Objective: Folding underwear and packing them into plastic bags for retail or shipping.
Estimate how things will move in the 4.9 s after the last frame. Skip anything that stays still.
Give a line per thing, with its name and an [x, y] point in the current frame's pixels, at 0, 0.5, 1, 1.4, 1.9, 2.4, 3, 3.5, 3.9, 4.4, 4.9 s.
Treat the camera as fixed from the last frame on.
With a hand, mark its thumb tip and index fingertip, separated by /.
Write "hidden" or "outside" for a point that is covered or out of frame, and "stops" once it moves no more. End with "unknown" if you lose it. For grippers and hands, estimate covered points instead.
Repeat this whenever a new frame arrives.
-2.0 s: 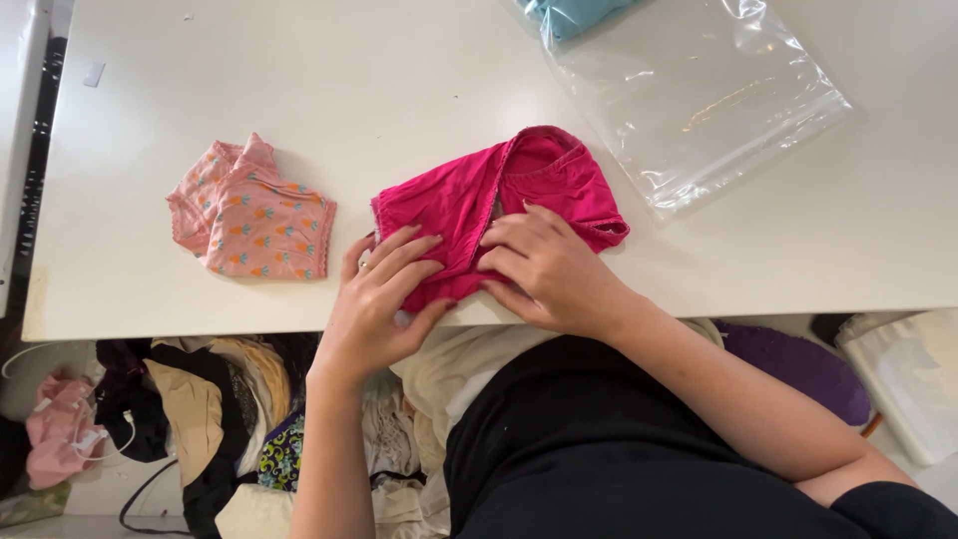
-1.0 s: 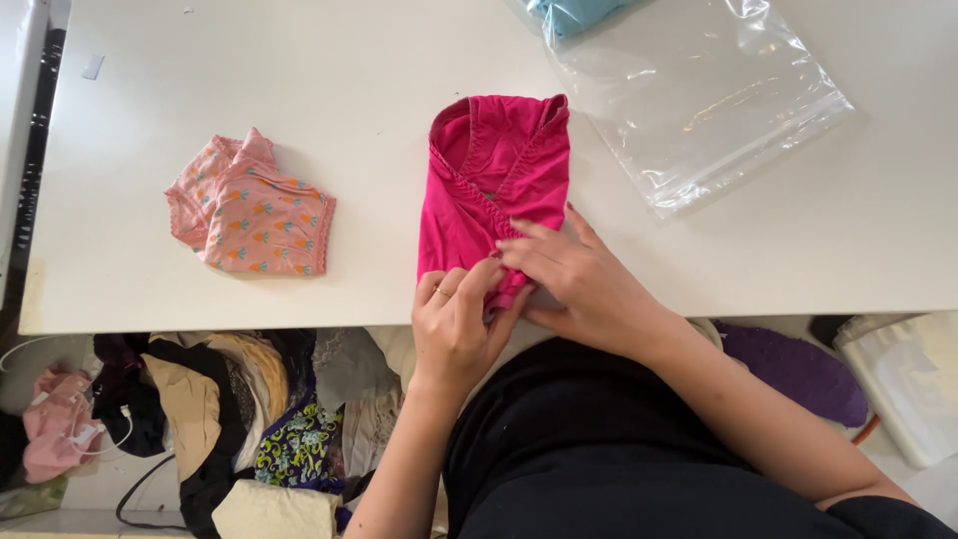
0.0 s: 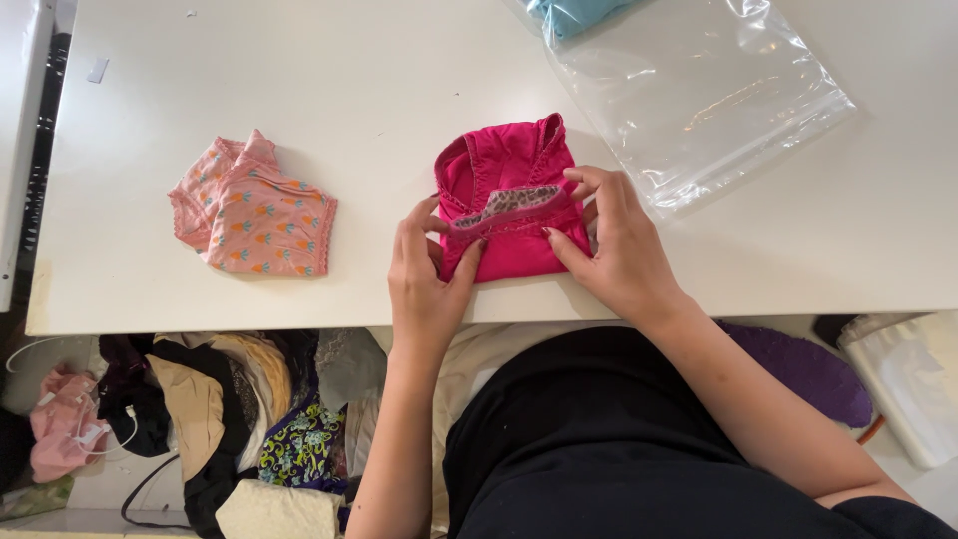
hot pink underwear: [509, 202] [509, 204] [520, 221] [528, 237] [520, 236] [518, 235] [580, 271] [819, 174] [910, 190] [761, 247] [744, 182]
clear plastic bag with teal underwear: [686, 82] [686, 82] [686, 82] [686, 82] [686, 82] [686, 82] [686, 82] [686, 82] [691, 61] [684, 53] [691, 51]
left hand: [478, 244]/[439, 204] [486, 285]/[483, 250] [459, 259]/[471, 240] [462, 225]/[450, 204] [470, 226]/[444, 176] [478, 238]/[436, 212] [555, 295]/[556, 264] [699, 166]/[691, 119] [652, 186]/[681, 180] [635, 177]/[677, 159] [680, 182]/[722, 140]
right hand: [554, 236]/[569, 178] [544, 280]/[539, 230] [582, 249]/[568, 218] [583, 197]/[590, 165] [547, 227]/[551, 163] [509, 265]/[510, 198] [575, 305]/[578, 178] [821, 171]/[803, 138] [936, 152]/[876, 156] [748, 215]/[718, 161] [745, 170]/[738, 147]

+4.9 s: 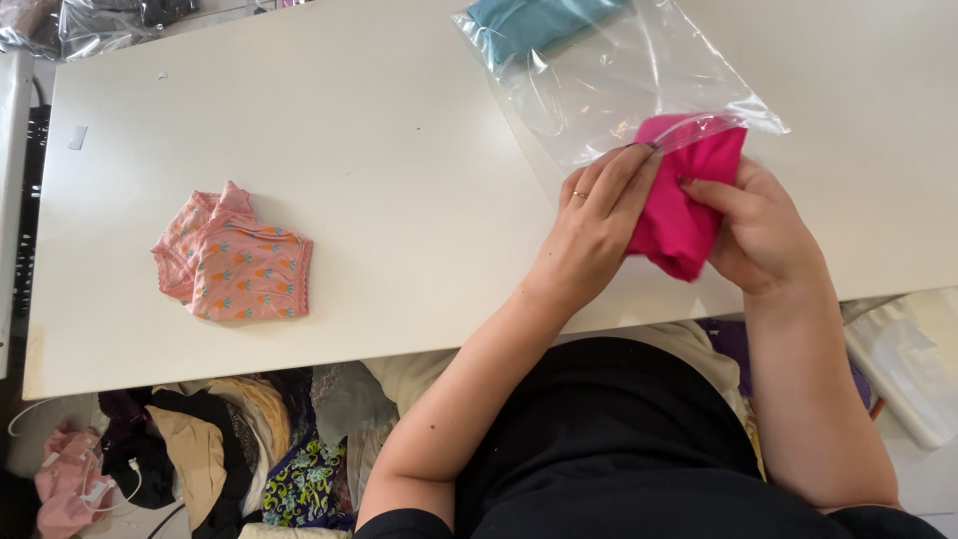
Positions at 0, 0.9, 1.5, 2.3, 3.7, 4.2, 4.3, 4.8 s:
hot pink underwear: [686, 192] [653, 136] [594, 99] [556, 71] [554, 96] stops
light pink carrot-print underwear: [233, 259] [233, 259] [233, 259] [233, 259] [458, 209] [472, 230] [463, 234] [448, 217]
clear plastic bag with teal underwear: [614, 78] [602, 89] [592, 93] [574, 93] [585, 135] stops
left hand: [624, 197]/[656, 156] [627, 192]/[655, 150] [593, 213]/[662, 160] [582, 218]/[664, 174] [498, 282]/[506, 265] [373, 309]/[375, 300] [348, 312]/[338, 310] [287, 235]/[277, 215]
right hand: [685, 181]/[676, 159] [683, 236]/[665, 191] [590, 150]/[567, 105] [543, 142]/[533, 77] [546, 300]/[544, 216] [541, 263]/[523, 215] [549, 252]/[530, 217] [573, 154]/[533, 120]

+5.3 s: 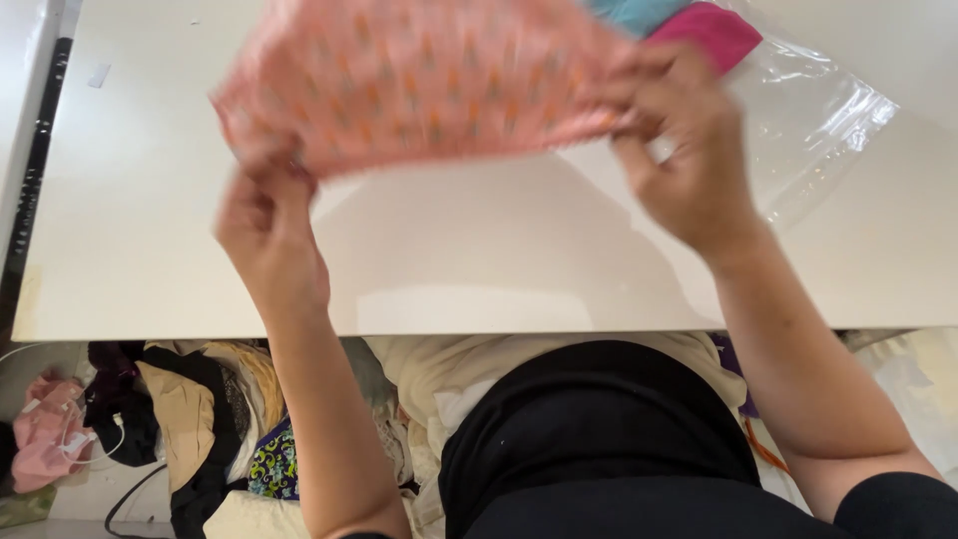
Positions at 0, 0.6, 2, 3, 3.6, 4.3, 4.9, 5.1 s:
light pink carrot-print underwear: [427, 82] [466, 170] [465, 161] [490, 189] [500, 219] [502, 227] [517, 244] [518, 244]
left hand: [293, 166]/[292, 147] [354, 281]/[359, 249] [435, 265]/[418, 230] [396, 255]/[411, 252] [417, 240]/[396, 217] [405, 266]/[407, 244] [426, 251]/[404, 227] [441, 249]/[407, 208]
right hand: [620, 125]/[582, 91] [611, 225]/[599, 218] [520, 254]/[513, 204] [596, 236]/[590, 231] [587, 223]/[593, 171] [604, 240]/[599, 240] [613, 227]/[628, 172] [592, 222]/[616, 158]

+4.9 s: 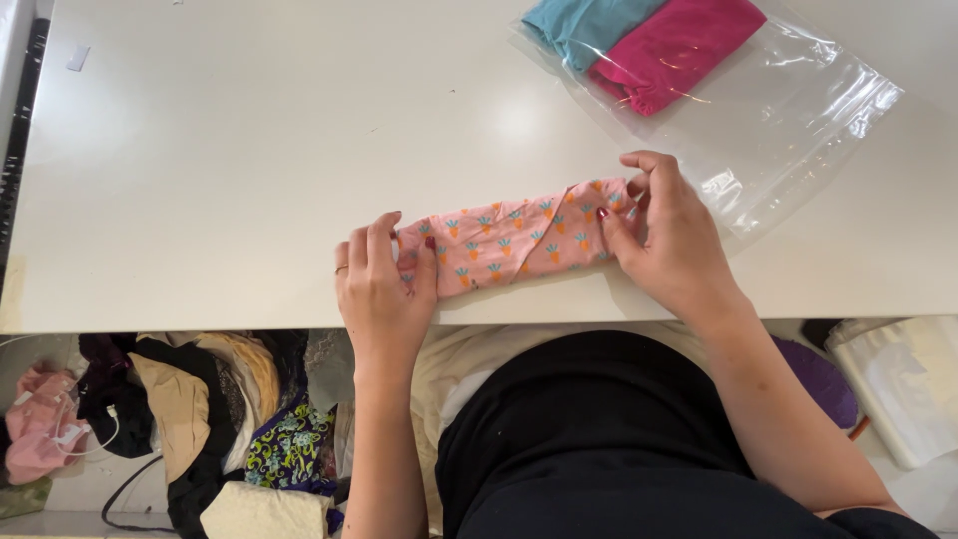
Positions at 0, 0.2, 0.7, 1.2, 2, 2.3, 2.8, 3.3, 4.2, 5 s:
light pink carrot-print underwear: [512, 237] [513, 236] [513, 230] [518, 242] [862, 95] [844, 102] [654, 77] [626, 86] [601, 95] [595, 121]
clear plastic bag with teal underwear: [716, 94] [716, 94] [716, 94] [716, 94] [716, 94] [687, 71] [492, 51] [491, 48] [452, 27] [454, 25]
left hand: [420, 243]/[397, 219] [435, 241]/[399, 199] [528, 250]/[502, 195] [507, 259]/[494, 228] [699, 96]/[718, 21] [662, 140]/[671, 89] [572, 111]/[545, 57] [604, 158]/[546, 103] [511, 80]/[512, 65] [493, 72]/[510, 19]
right hand: [610, 219]/[626, 163] [589, 214]/[613, 148] [524, 254]/[511, 199] [519, 243]/[528, 186] [866, 83]/[845, 49] [843, 102]/[852, 52] [664, 8]/[642, 4] [626, 41]/[609, 30] [607, 105]/[573, 84] [586, 117]/[570, 116]

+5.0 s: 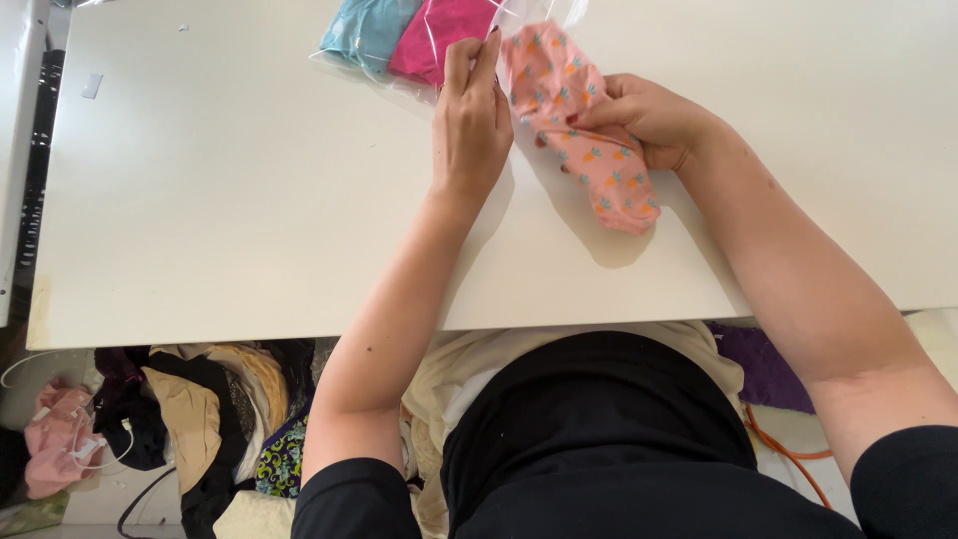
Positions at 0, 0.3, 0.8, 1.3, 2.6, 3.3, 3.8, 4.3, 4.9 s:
light pink carrot-print underwear: [581, 127] [594, 122] [596, 103] [598, 78] [580, 61] [542, 61] [548, 52] [548, 31] [562, 53]
clear plastic bag with teal underwear: [442, 42] [463, 45] [495, 60] [506, 56] [498, 48] [482, 34] [479, 31] [492, 48] [489, 54]
left hand: [482, 84]/[495, 34] [521, 105]/[548, 60] [561, 134]/[595, 97] [575, 142]/[605, 123] [571, 137]/[600, 118] [486, 102]/[490, 33] [509, 106]/[523, 44] [565, 125]/[572, 46] [566, 128]/[584, 53]
right hand: [571, 123]/[557, 123] [572, 108]/[560, 103] [596, 97]/[630, 94] [599, 50]/[592, 60] [589, 106]/[596, 70] [553, 155]/[505, 111] [551, 150]/[522, 128] [562, 125]/[561, 126] [588, 120]/[585, 138]

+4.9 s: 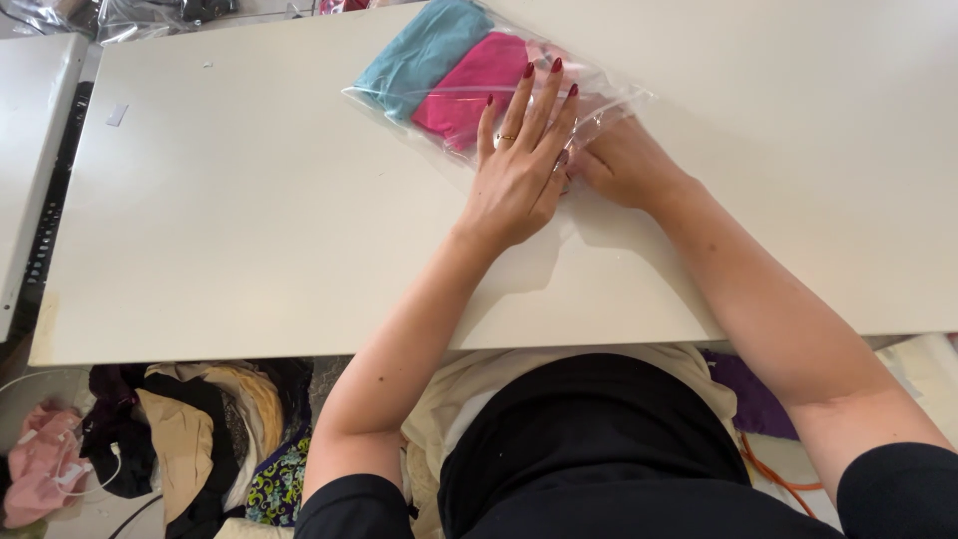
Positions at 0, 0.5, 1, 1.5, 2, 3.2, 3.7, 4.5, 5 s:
light pink carrot-print underwear: [557, 93] [553, 95] [582, 114] [588, 108] [544, 112] [563, 96] [548, 124] stops
clear plastic bag with teal underwear: [491, 93] [498, 96] [500, 89] [498, 88] [499, 101] [495, 102] [492, 103] [497, 131] [497, 131]
left hand: [561, 158]/[576, 93] [560, 178]/[595, 125] [536, 160]/[558, 97] [547, 167]/[576, 110] [580, 199]/[614, 159] [568, 172]/[577, 107] [541, 170]/[559, 125] [491, 121]/[466, 70] [496, 127]/[469, 83]
right hand: [581, 152]/[578, 168] [552, 183]/[533, 124] [533, 170]/[563, 107] [524, 197]/[520, 182] [536, 190]/[526, 163] [559, 160]/[537, 96] [580, 114]/[581, 52] [511, 181]/[502, 124] [510, 180]/[502, 129]

